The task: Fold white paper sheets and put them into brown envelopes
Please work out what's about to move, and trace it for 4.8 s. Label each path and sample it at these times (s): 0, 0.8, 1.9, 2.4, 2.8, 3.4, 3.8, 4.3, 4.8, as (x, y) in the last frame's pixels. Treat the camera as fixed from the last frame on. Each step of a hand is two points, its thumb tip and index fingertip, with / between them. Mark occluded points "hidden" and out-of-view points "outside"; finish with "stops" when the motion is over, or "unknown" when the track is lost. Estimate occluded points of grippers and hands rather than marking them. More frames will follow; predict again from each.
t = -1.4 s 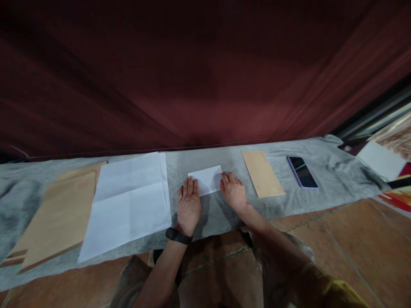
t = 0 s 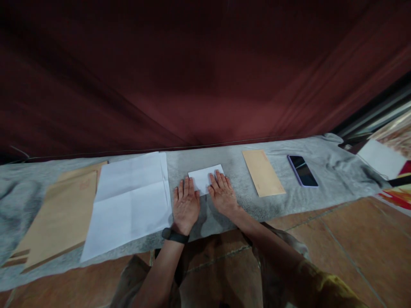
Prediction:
left hand: (196, 193)/(192, 179) (192, 195)/(187, 181) (216, 199)/(212, 183) (215, 199)/(212, 182) (209, 198)/(208, 183) (204, 194)/(200, 180) (204, 194)/(198, 180) stops
right hand: (210, 188)/(211, 175) (210, 188)/(214, 174) (222, 185)/(220, 173) (224, 182)/(223, 170) (205, 190)/(203, 178) (208, 191)/(206, 179) (209, 191)/(209, 178) unknown

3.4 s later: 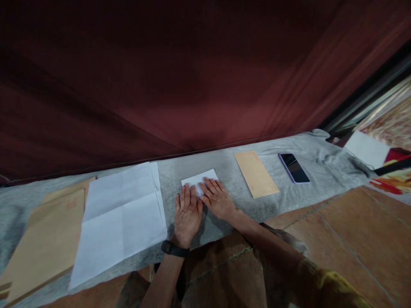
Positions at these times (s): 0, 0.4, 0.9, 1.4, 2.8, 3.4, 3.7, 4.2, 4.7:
folded white paper: (200, 185) (200, 184) (200, 184) (200, 185) (201, 187) (197, 183) (201, 182) (211, 185) (205, 198)
left hand: (199, 202)/(194, 188) (198, 201)/(192, 187) (199, 201)/(192, 187) (201, 200)/(191, 187) (184, 194)/(177, 188) (189, 192)/(188, 194) (190, 197)/(192, 196) (215, 207)/(211, 194) (197, 195)/(194, 194)

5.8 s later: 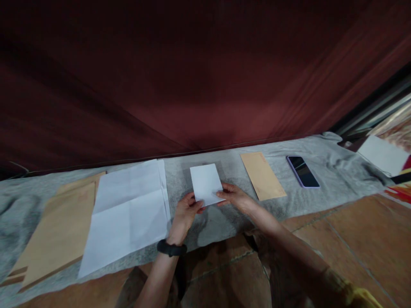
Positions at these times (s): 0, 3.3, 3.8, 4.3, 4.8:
folded white paper: (207, 185) (210, 196) (209, 196) (214, 189) (219, 183)
brown envelope: (60, 228) hidden hidden (109, 218) (135, 212)
right hand: (217, 194)/(213, 190) (218, 194)/(215, 190) (218, 193)/(215, 189) (225, 187)/(222, 183) (229, 182)/(228, 180)

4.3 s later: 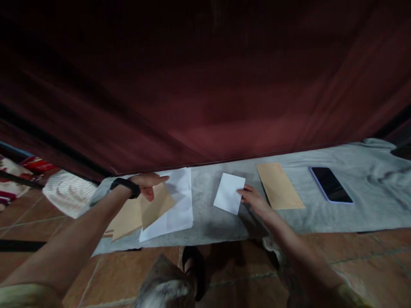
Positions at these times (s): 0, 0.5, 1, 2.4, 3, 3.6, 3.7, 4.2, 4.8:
folded white paper: (229, 193) (234, 189) (232, 190) (233, 187) (235, 187) stops
brown envelope: (156, 204) (170, 204) (166, 208) (187, 208) (188, 211) stops
left hand: (168, 177)/(161, 180) (164, 216)/(183, 197) (177, 209)/(182, 202) (205, 218)/(208, 191) (207, 215)/(212, 193) (209, 217)/(212, 191) stops
right hand: (237, 192)/(236, 189) (242, 188)/(242, 186) (240, 188)/(239, 186) (240, 186)/(240, 184) (243, 187)/(243, 184) (246, 189)/(248, 176) (236, 193)/(231, 187) (219, 206)/(215, 206) (216, 206)/(212, 207)

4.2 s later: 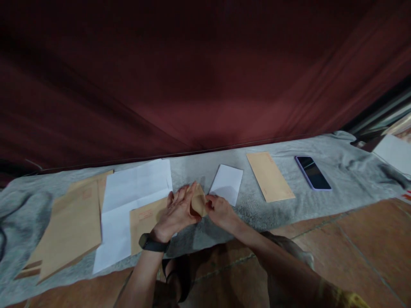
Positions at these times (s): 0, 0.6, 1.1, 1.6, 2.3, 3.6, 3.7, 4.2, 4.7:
right hand: (208, 205)/(203, 205) (205, 205)/(199, 206) (198, 210)/(196, 211) (197, 211)/(196, 208) (197, 207)/(195, 200) (216, 202)/(211, 190) (216, 205)/(209, 192) (223, 194)/(216, 184) (225, 187)/(215, 177)

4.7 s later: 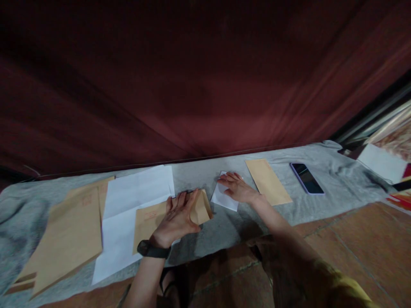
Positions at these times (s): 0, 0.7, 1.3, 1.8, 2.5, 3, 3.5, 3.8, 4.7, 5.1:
right hand: (226, 192)/(216, 183) (228, 192)/(220, 185) (236, 186)/(239, 179) (238, 188)/(241, 189) (237, 183)/(242, 185) (233, 183)/(240, 185) (232, 181)/(239, 184) (232, 181)/(239, 183) (234, 185)/(235, 184) (231, 186)/(233, 187)

